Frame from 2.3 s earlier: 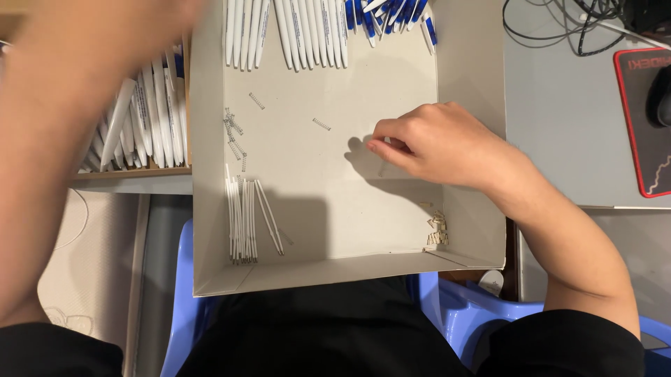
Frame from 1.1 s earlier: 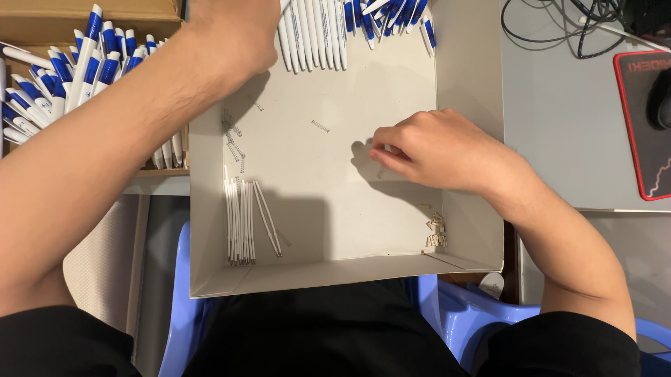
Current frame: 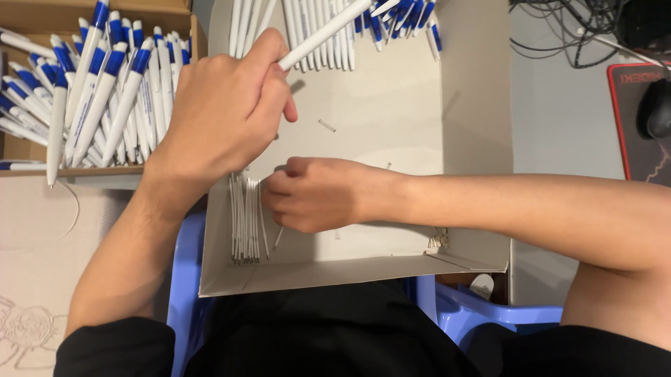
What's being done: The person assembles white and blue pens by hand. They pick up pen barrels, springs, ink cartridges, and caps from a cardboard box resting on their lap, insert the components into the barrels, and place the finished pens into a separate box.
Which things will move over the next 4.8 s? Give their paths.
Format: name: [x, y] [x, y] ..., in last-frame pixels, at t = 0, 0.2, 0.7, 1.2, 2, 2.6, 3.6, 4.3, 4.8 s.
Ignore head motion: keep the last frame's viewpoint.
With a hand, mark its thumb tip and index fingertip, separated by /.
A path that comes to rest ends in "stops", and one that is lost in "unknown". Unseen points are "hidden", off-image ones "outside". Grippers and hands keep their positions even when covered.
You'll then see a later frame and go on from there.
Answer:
white pen barrel: [309, 44] [304, 34] [308, 76] [317, 145] [307, 146] [331, 86] [346, 71] [337, 61] [334, 52]
thin white ink cartridge: [282, 227] [288, 212] [445, 94] [434, 102] [420, 124] [421, 129] [443, 104] [429, 111] [408, 130]
small metal spring: [327, 126] [327, 126] [327, 126] [327, 126] [327, 126] [327, 126] [377, 117] [383, 114] [392, 119]
left hand: [270, 74]/[280, 80] [287, 55]/[281, 79] [284, 103]/[308, 92] [304, 160]/[311, 146] [298, 155]/[302, 143] [297, 106]/[301, 117] [349, 127]/[339, 91] [354, 112]/[323, 97] [402, 131]/[324, 97]
right hand: [289, 194]/[303, 205] [294, 175]/[314, 195] [491, 55]/[478, 67] [489, 59]/[471, 78] [466, 89]/[446, 106] [439, 113]/[439, 112] [463, 94]/[464, 96] [445, 102]/[449, 106] [416, 138]/[410, 134]

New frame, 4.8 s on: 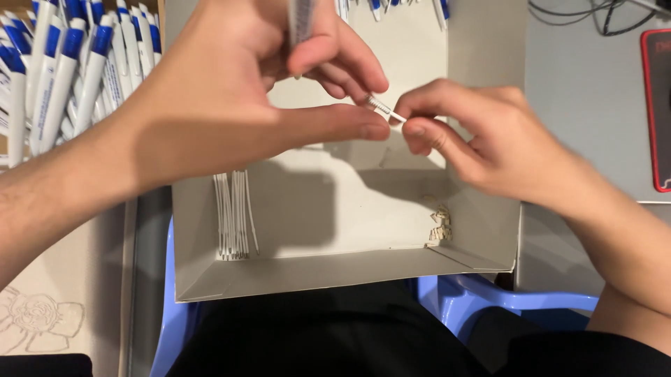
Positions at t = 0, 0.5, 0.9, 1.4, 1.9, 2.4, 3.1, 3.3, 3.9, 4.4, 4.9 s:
white pen barrel: [301, 26] [309, 125] [310, 139] [317, 142] [283, 129] [274, 153] [321, 178] [323, 185] [330, 188] [332, 181] [336, 177]
thin white ink cartridge: [401, 118] [464, 94] [434, 103] [385, 107] [339, 112] [346, 138] [354, 166] [359, 174] hidden hidden hidden
small metal spring: [380, 107] [436, 103] [402, 113] hidden hidden hidden hidden hidden hidden hidden hidden
small beige click mechanism piece: hidden hidden hidden hidden hidden hidden [421, 191] [407, 166] [367, 174] [369, 172] [370, 162]
left hand: [387, 125]/[284, 86] [323, 141]/[320, 167] [329, 150]/[278, 173] [333, 156]/[313, 170] [302, 148]/[283, 156] [291, 168]/[292, 153] [333, 193]/[302, 177] [336, 201]/[308, 185] [351, 202]/[322, 185] [354, 193]/[323, 181] [353, 192]/[319, 180]
right hand: [410, 128]/[404, 122] [492, 67]/[491, 80] [467, 64]/[460, 87] [399, 124]/[363, 94] [419, 158]/[431, 163] [435, 199]/[450, 192] [419, 202]/[424, 191] [402, 163]/[401, 163] [372, 175]/[365, 169] [371, 173]/[367, 164] [372, 162]/[366, 153]

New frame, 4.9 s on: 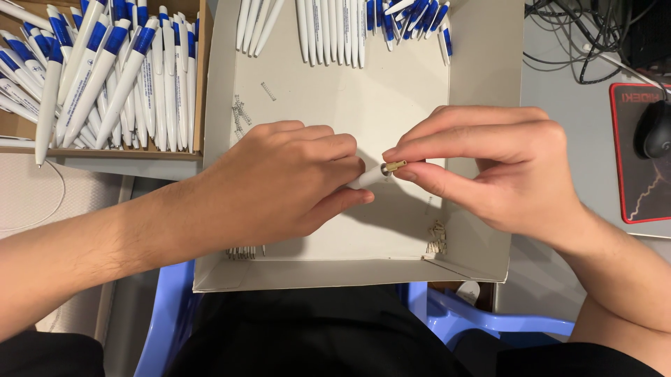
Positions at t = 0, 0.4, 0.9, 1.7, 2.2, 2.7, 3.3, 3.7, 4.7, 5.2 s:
white pen barrel: [353, 181] [353, 180] [354, 180] [348, 177] [313, 155] [312, 152] [329, 160] [335, 163] [331, 164] [332, 158]
small beige click mechanism piece: [394, 167] [391, 166] [388, 169] [379, 165] [326, 143] [324, 139] [347, 144] [368, 143] [378, 146] hidden
blue pen cap with white clip: [446, 43] [446, 43] [446, 43] [446, 43] [444, 46] [449, 27] [444, 100] [434, 118] [412, 137] [405, 154]
left hand: [369, 196]/[337, 183] [370, 194]/[336, 183] [370, 196]/[342, 179] [359, 193]/[326, 182] [321, 176]/[283, 171] [319, 173]/[283, 170] [338, 180]/[312, 171] [346, 179]/[306, 179] [347, 175]/[314, 166] [337, 175]/[301, 166]
right hand: [396, 167]/[392, 158] [392, 173]/[385, 159] [392, 172]/[378, 159] [407, 133]/[385, 86] [474, 31]/[468, 33] [454, 43]/[475, 42] [433, 123]/[427, 109] [418, 147]/[417, 113] [402, 155]/[399, 130] [400, 170]/[396, 139]

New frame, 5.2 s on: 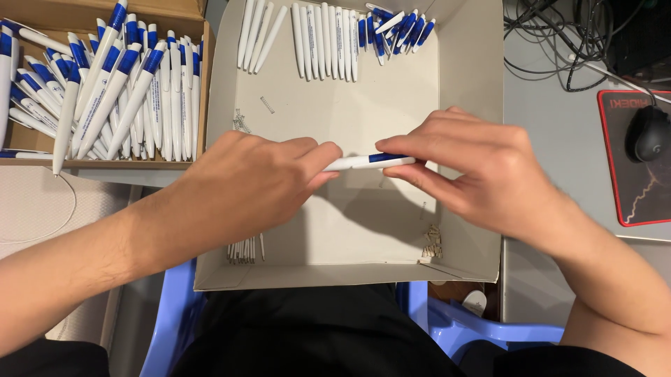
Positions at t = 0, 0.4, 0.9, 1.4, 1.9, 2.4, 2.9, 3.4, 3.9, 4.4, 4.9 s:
blue pen cap with white clip: [390, 159] [383, 154] [383, 155] [385, 162] [385, 161] [381, 167] [386, 167] [379, 169] [382, 172] [384, 171] [388, 169]
left hand: [331, 182]/[297, 174] [327, 165]/[334, 147] [345, 159]/[341, 146] [346, 177]/[342, 149] [336, 166]/[317, 169] [345, 176]/[326, 164] [348, 186]/[344, 155] [330, 166]/[311, 177] [346, 184]/[341, 159] [335, 182]/[354, 150] [350, 194]/[338, 163]
right hand: [387, 174]/[382, 146] [380, 164]/[374, 153] [392, 146]/[371, 160] [389, 165]/[383, 160] [385, 169]/[381, 157] [393, 168]/[380, 173] [388, 171]/[382, 167] [382, 175]/[382, 167] [390, 167]/[382, 168] [395, 164]/[395, 180] [387, 173]/[387, 174]

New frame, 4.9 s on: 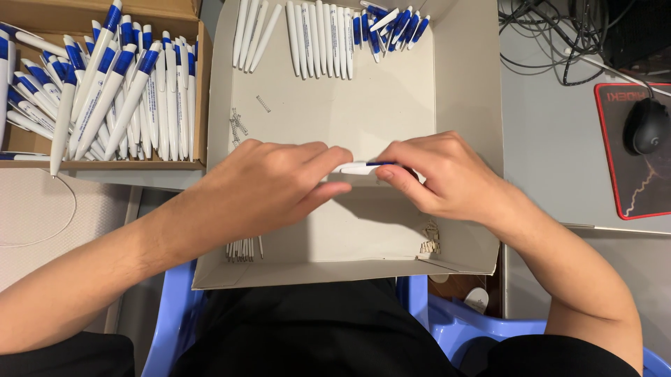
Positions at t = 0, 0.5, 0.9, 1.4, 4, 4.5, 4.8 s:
left hand: [346, 191]/[333, 161] [335, 180]/[338, 166] [337, 176]/[338, 173] [320, 176]/[341, 159] [252, 47]/[259, 46] [242, 79]/[245, 103] [273, 100]/[271, 113]
right hand: [382, 170]/[383, 171] [378, 172]/[384, 163] [375, 176]/[374, 159] [387, 164]/[399, 184] [392, 184]/[396, 185] [407, 173]/[408, 170] [404, 174]/[407, 172]

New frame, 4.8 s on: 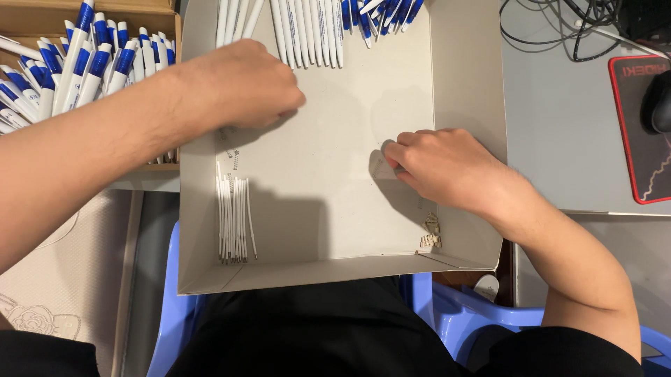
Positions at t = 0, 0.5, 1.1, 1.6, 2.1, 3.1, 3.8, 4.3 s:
thin white ink cartridge: [252, 219] [252, 219] [257, 232] [264, 230] [294, 187] [309, 177] [313, 175] [314, 176]
small metal spring: hidden hidden hidden hidden [363, 154] [342, 143] [331, 164] [328, 168]
left hand: [265, 98]/[264, 112] [269, 176]/[266, 188] [267, 200]/[249, 208] [270, 203]/[255, 210] [294, 192]/[284, 194] [306, 176]/[300, 184] stops
right hand: [405, 169]/[408, 166] [400, 179]/[399, 172] [396, 181]/[384, 173] [396, 176]/[397, 177] [386, 167]/[368, 152] [353, 138]/[347, 139] [343, 164]/[333, 164] [338, 169]/[328, 167]

